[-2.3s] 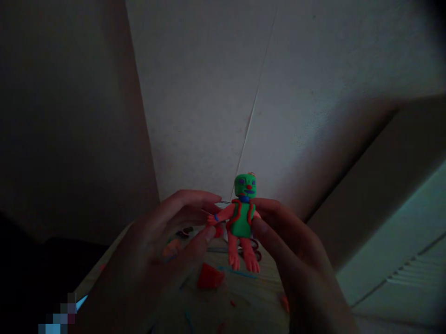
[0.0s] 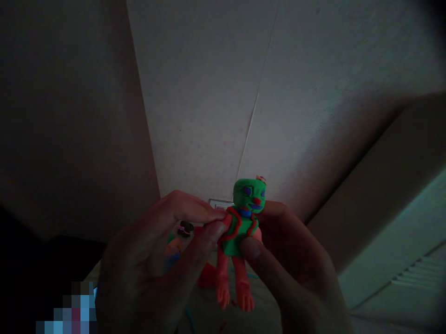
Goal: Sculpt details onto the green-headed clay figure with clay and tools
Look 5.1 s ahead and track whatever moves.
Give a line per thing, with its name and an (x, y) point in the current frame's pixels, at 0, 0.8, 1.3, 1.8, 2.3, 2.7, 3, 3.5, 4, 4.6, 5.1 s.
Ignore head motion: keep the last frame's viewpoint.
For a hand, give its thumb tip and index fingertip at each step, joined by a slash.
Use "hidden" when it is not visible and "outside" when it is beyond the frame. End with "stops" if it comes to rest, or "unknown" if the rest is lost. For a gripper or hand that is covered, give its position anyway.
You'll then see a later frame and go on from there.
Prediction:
left hand: (220, 220)/(229, 232) (229, 218)/(234, 219) (222, 218)/(229, 229) (224, 218)/(229, 226) (230, 221)/(230, 222) (228, 221)/(229, 231) (232, 220)/(229, 209) (236, 219)/(230, 199) (231, 223)/(227, 200) (230, 227)/(222, 197) (230, 220)/(226, 196)
right hand: (235, 236)/(235, 221) (236, 235)/(236, 219) (235, 234)/(236, 219) (237, 235)/(236, 219) (240, 232)/(238, 216) (240, 234)/(238, 219) (241, 232)/(240, 214) (236, 235)/(232, 213) (245, 236)/(239, 227) (251, 234)/(246, 234) (253, 238)/(247, 234)

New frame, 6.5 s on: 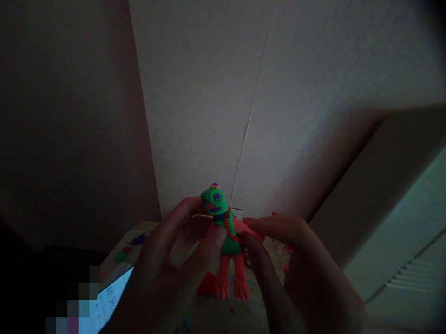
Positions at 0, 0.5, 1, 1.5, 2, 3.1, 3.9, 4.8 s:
green-headed clay figure: (227, 234) (229, 236) (230, 238) (230, 236) (227, 236) (210, 228) stops
left hand: (222, 224)/(219, 202) (226, 223)/(221, 209) (226, 224)/(223, 208) (223, 224)/(219, 198) (228, 220)/(221, 193) (219, 226)/(225, 207) (211, 234)/(213, 187) (213, 227)/(212, 200)
right hand: (247, 238)/(241, 232) (248, 235)/(242, 233) (246, 236)/(239, 234) (247, 234)/(239, 235) (247, 236)/(238, 237) (254, 228)/(252, 231) (237, 225)/(230, 227) (247, 227)/(239, 232)

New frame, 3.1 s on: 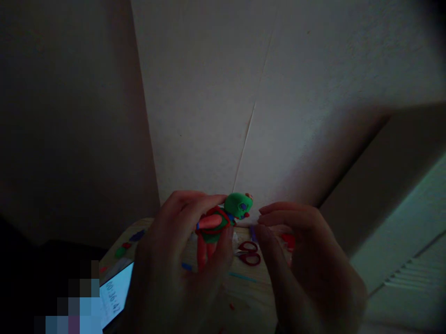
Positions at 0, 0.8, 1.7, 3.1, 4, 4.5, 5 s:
green-headed clay figure: (215, 225) (215, 226) (214, 226) (218, 230) (231, 233) (235, 225) (224, 228)
left hand: (224, 224)/(230, 205) (215, 232)/(218, 184) (217, 225)/(217, 197) (221, 227)/(223, 203) (226, 229)/(226, 203) (213, 219)/(210, 201) (209, 215)/(216, 218)
right hand: (261, 226)/(258, 230) (243, 223)/(235, 225) (252, 225)/(244, 230) (252, 221)/(255, 212) (233, 228)/(231, 225) (234, 229)/(232, 227) (225, 231)/(227, 228)

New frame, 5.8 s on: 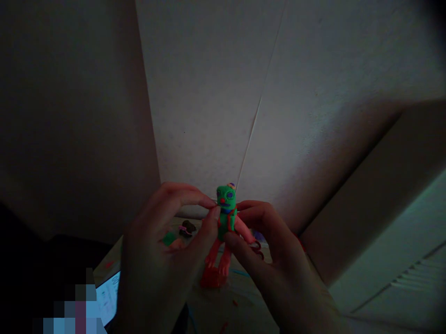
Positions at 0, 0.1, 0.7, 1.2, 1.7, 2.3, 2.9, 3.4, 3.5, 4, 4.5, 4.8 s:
green-headed clay figure: (226, 225) (227, 223) (227, 225) (227, 223) (227, 223) (229, 222) (229, 221) (241, 218) (254, 214) (236, 224) (226, 225) (230, 225)
left hand: (213, 209)/(216, 213) (213, 209)/(216, 214) (214, 209)/(218, 214) (211, 211)/(215, 219) (211, 216)/(218, 219) (209, 212)/(215, 215) (209, 215)/(216, 220) (204, 211)/(205, 214) (194, 209)/(194, 217) (210, 216)/(217, 221) (212, 214)/(215, 217) (207, 215)/(211, 225)
right hand: (228, 227)/(230, 226) (229, 227)/(230, 225) (229, 228)/(231, 226) (226, 230)/(233, 225) (229, 228)/(234, 225) (230, 227)/(235, 224) (230, 226)/(234, 223) (243, 223)/(247, 221) (252, 222)/(255, 218) (238, 226)/(240, 224) (231, 230)/(232, 225) (235, 229)/(235, 224)

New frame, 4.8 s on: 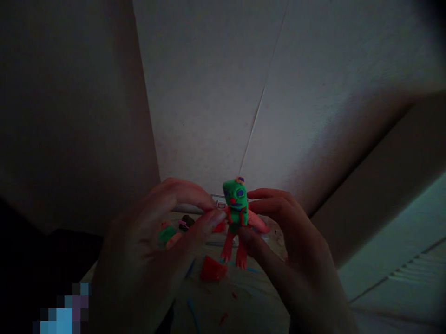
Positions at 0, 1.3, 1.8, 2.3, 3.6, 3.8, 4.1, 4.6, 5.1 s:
green-headed clay figure: hidden (351, 199) (337, 196) (272, 199) outside outside stops
clear zip bag of white clay: hidden hidden (233, 211) (186, 217) outside outside outside outside outside
right hand: (240, 222)/(240, 217) (325, 206)/(310, 198) (313, 205)/(299, 197) (262, 205)/(252, 204) outside (186, 333)/(186, 326) outside outside outside

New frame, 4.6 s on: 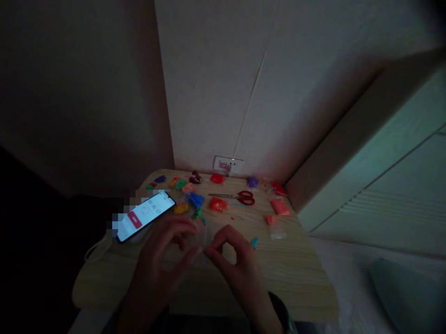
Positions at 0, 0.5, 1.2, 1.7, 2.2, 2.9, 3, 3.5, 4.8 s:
clear zip bag of white clay: (195, 238) (214, 233) (209, 241) (211, 248) (201, 241) (194, 231) (194, 234) (200, 234) (208, 234)
thin light-blue sculpting tool: (237, 210) (237, 210) (237, 210) (237, 210) (234, 216) (229, 226) (226, 235) (223, 241) (240, 231)
left hand: (198, 243)/(197, 236) (215, 240)/(213, 240) (208, 239)/(210, 230) (219, 266)/(219, 225) (206, 244)/(207, 223) (200, 235)/(202, 219) (200, 233)/(201, 218) (211, 235)/(212, 217) (213, 237)/(216, 217)
right hand: (206, 245)/(213, 256) (209, 242)/(215, 257) (216, 243)/(217, 253) (224, 240)/(226, 252) (218, 240)/(216, 238) (238, 233)/(237, 239) (238, 235)/(238, 243) (240, 237)/(235, 243) (227, 232)/(226, 233)

